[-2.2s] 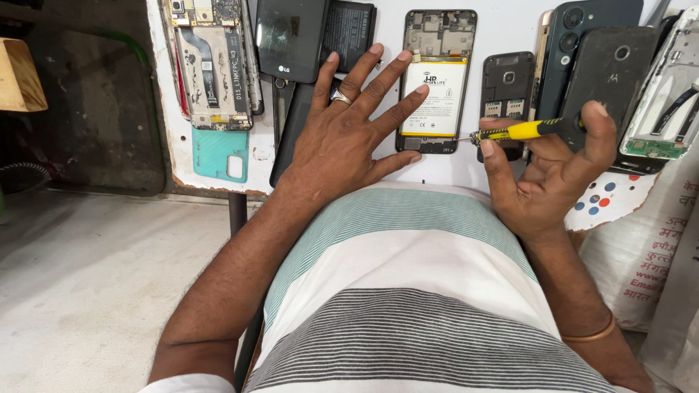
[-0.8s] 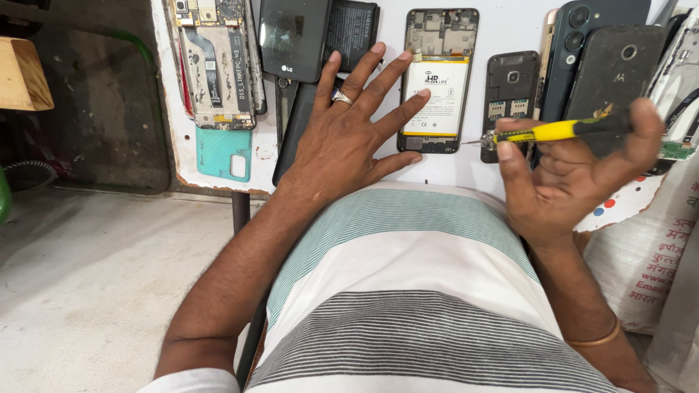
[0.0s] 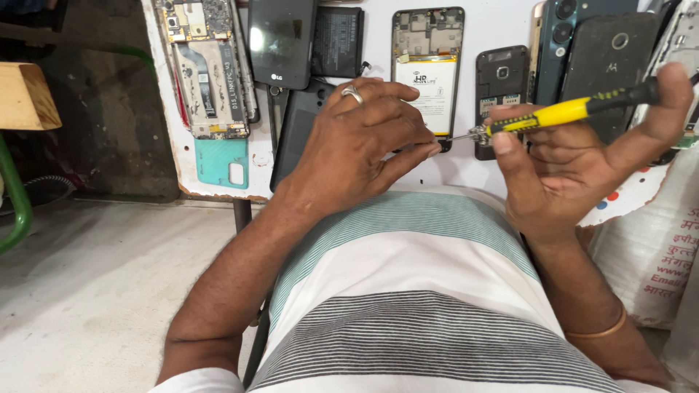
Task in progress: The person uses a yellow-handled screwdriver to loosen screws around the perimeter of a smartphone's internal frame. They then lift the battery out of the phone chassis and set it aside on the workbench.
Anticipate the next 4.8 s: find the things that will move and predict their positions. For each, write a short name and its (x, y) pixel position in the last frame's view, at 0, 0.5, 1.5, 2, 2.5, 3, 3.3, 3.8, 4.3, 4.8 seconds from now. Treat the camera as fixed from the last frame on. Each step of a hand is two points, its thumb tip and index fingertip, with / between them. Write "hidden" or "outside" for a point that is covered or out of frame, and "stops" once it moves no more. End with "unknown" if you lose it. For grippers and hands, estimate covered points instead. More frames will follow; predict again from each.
yellow and black screwdriver: (560, 114) (554, 124) (529, 130) (526, 129) (510, 136) (506, 143) (509, 140) (511, 135) (508, 135) (505, 134)
left hand: (434, 153)/(423, 141) (431, 162)/(416, 131) (409, 156)/(410, 116) (408, 157)/(407, 117) (407, 157)/(406, 117) (407, 165)/(410, 118) (409, 161)/(410, 116) (409, 160)/(410, 115) (409, 154)/(408, 116) (407, 154)/(406, 116)
right hand: (504, 141)/(644, 102) (503, 151)/(634, 102) (494, 141)/(594, 117) (489, 139)/(591, 111) (479, 148)/(562, 124) (480, 148)/(554, 139) (479, 149)/(561, 127) (478, 148)/(564, 119) (472, 151)/(570, 111) (472, 147)/(559, 105)

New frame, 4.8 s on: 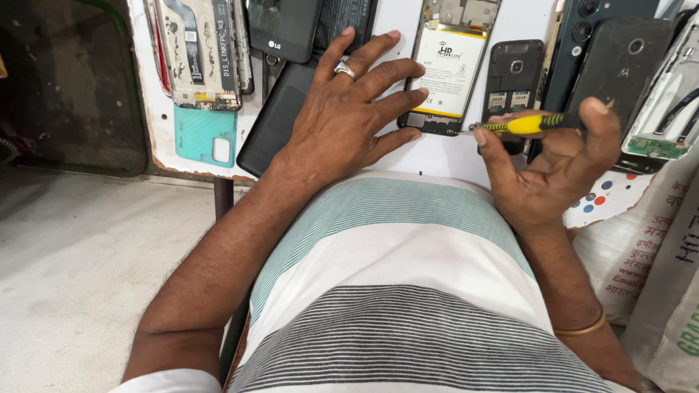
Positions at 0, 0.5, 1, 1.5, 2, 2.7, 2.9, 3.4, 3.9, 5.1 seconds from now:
yellow and black screwdriver: (524, 126) (520, 129) (511, 134) (513, 137) (511, 128) (530, 119) (518, 133) (557, 129) (592, 110) (508, 100)
left hand: (415, 141)/(417, 100) (417, 140)/(419, 100) (412, 141)/(414, 103) (413, 139)/(415, 103) (415, 137)/(415, 98) (419, 134)/(422, 94) (419, 133)/(421, 95) (422, 134)/(418, 93) (438, 159)/(438, 119) (408, 138)/(412, 91)
right hand: (484, 137)/(591, 98) (482, 141)/(584, 110) (467, 137)/(555, 118) (468, 141)/(568, 128) (470, 139)/(562, 117) (489, 128)/(591, 102) (484, 142)/(563, 117) (521, 133)/(628, 132) (547, 131)/(679, 95) (482, 121)/(575, 73)

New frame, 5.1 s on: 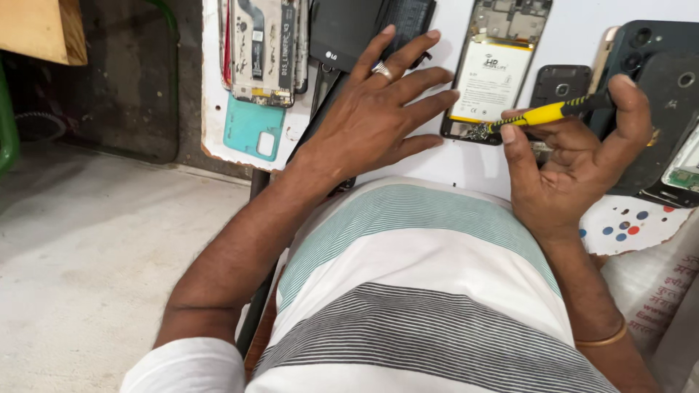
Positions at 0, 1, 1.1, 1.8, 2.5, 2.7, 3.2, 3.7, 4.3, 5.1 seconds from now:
yellow and black screwdriver: (543, 115) (486, 122) (482, 124) (471, 132) (473, 130) (479, 128) (487, 124) (487, 117) (481, 116) (483, 109)
right hand: (515, 134)/(613, 93) (470, 128)/(529, 102) (465, 129)/(520, 101) (450, 139)/(493, 117) (452, 138)/(492, 119) (446, 133)/(503, 111) (452, 123)/(519, 88) (459, 124)/(527, 83) (456, 129)/(514, 81) (451, 117)/(524, 66)

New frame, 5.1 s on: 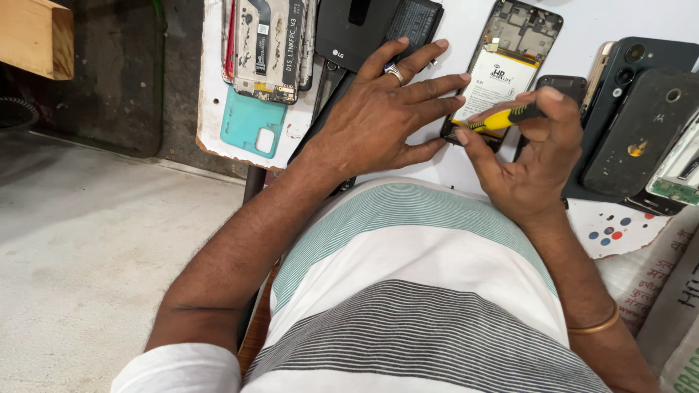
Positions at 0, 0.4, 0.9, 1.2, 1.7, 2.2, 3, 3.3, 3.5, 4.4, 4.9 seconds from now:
yellow and black screwdriver: (498, 120) (508, 123) (519, 117) (515, 117) (511, 119) (504, 126) (511, 121) (508, 122) (489, 135) (420, 301) (410, 300)
opened smartphone with white battery: (501, 80) (498, 80) (498, 80) (499, 79) (499, 79) (499, 79) (499, 80) (500, 80) (500, 80) (434, 263) (426, 263)
left hand: (441, 143)/(453, 104) (439, 147)/(451, 106) (440, 146)/(450, 104) (440, 146)/(450, 103) (439, 145)/(451, 103) (439, 144)/(451, 105) (440, 144)/(453, 102) (441, 142)/(452, 104) (440, 146)/(452, 104) (404, 306)/(408, 275) (398, 306)/(400, 275)
right hand: (462, 125)/(546, 82) (480, 135)/(559, 99) (487, 138)/(581, 91) (484, 136)/(572, 91) (480, 132)/(568, 93) (476, 136)/(551, 100) (481, 133)/(564, 94) (479, 134)/(562, 93) (464, 140)/(526, 105) (410, 307)/(425, 293) (404, 307)/(415, 294)

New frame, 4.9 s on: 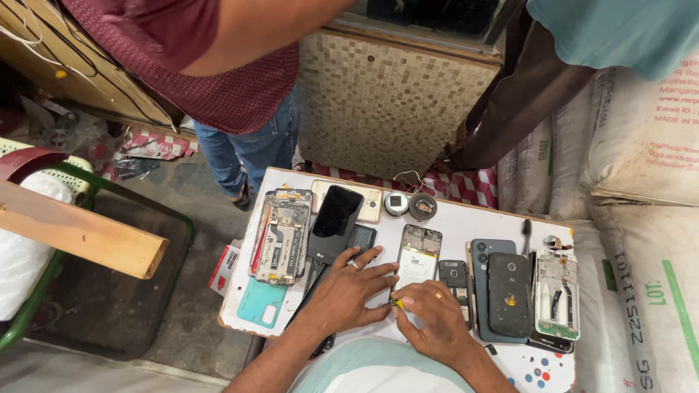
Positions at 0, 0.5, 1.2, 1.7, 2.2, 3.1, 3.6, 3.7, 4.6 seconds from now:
yellow and black screwdriver: (401, 303) (448, 196) (497, 137) (484, 143) (484, 143) (477, 149) (484, 145) (487, 142) (590, 141)
opened smartphone with white battery: (416, 270) (452, 163) (484, 103) (486, 101) (487, 101) (486, 100) (486, 99) (487, 100) (492, 100)
left hand: (388, 310)/(391, 281) (408, 213)/(418, 182) (426, 159)/(441, 122) (428, 153)/(444, 117) (428, 154)/(444, 119) (426, 156)/(442, 118) (428, 156)/(444, 117) (429, 157)/(445, 118) (449, 177)/(460, 137)
right hand: (394, 311)/(406, 297) (435, 209)/(470, 188) (467, 149)/(545, 120) (458, 151)/(524, 122) (454, 156)/(523, 125) (450, 154)/(510, 134) (453, 155)/(519, 127) (455, 154)/(531, 125) (536, 151)/(665, 149)

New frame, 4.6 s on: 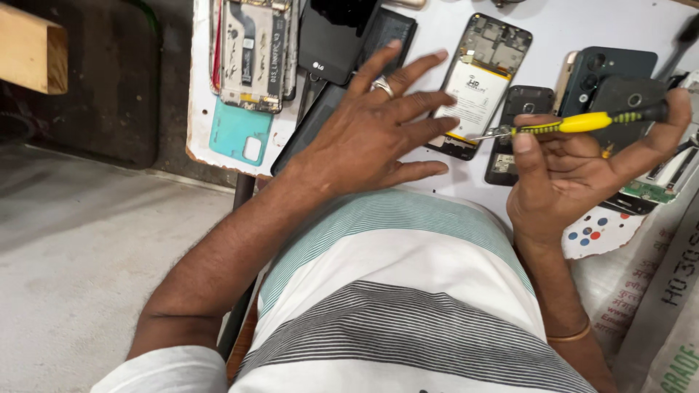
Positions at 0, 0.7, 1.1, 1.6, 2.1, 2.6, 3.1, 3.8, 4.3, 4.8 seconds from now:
yellow and black screwdriver: (581, 123) (590, 111) (584, 111) (588, 161) (523, 142) (482, 165) (487, 156) (494, 155) (493, 151) (501, 153)
left hand: (437, 170)/(446, 128) (480, 144)/(474, 127) (514, 150)/(493, 119) (425, 151)/(428, 122) (428, 154)/(439, 125) (424, 154)/(435, 124) stops
right hand: (527, 137)/(661, 126) (530, 131)/(669, 115) (549, 132)/(678, 117) (542, 173)/(658, 169) (496, 160)/(577, 134) (458, 159)/(507, 154) (463, 158)/(520, 150) (462, 156)/(537, 146) (461, 151)/(538, 139) (468, 158)/(545, 140)

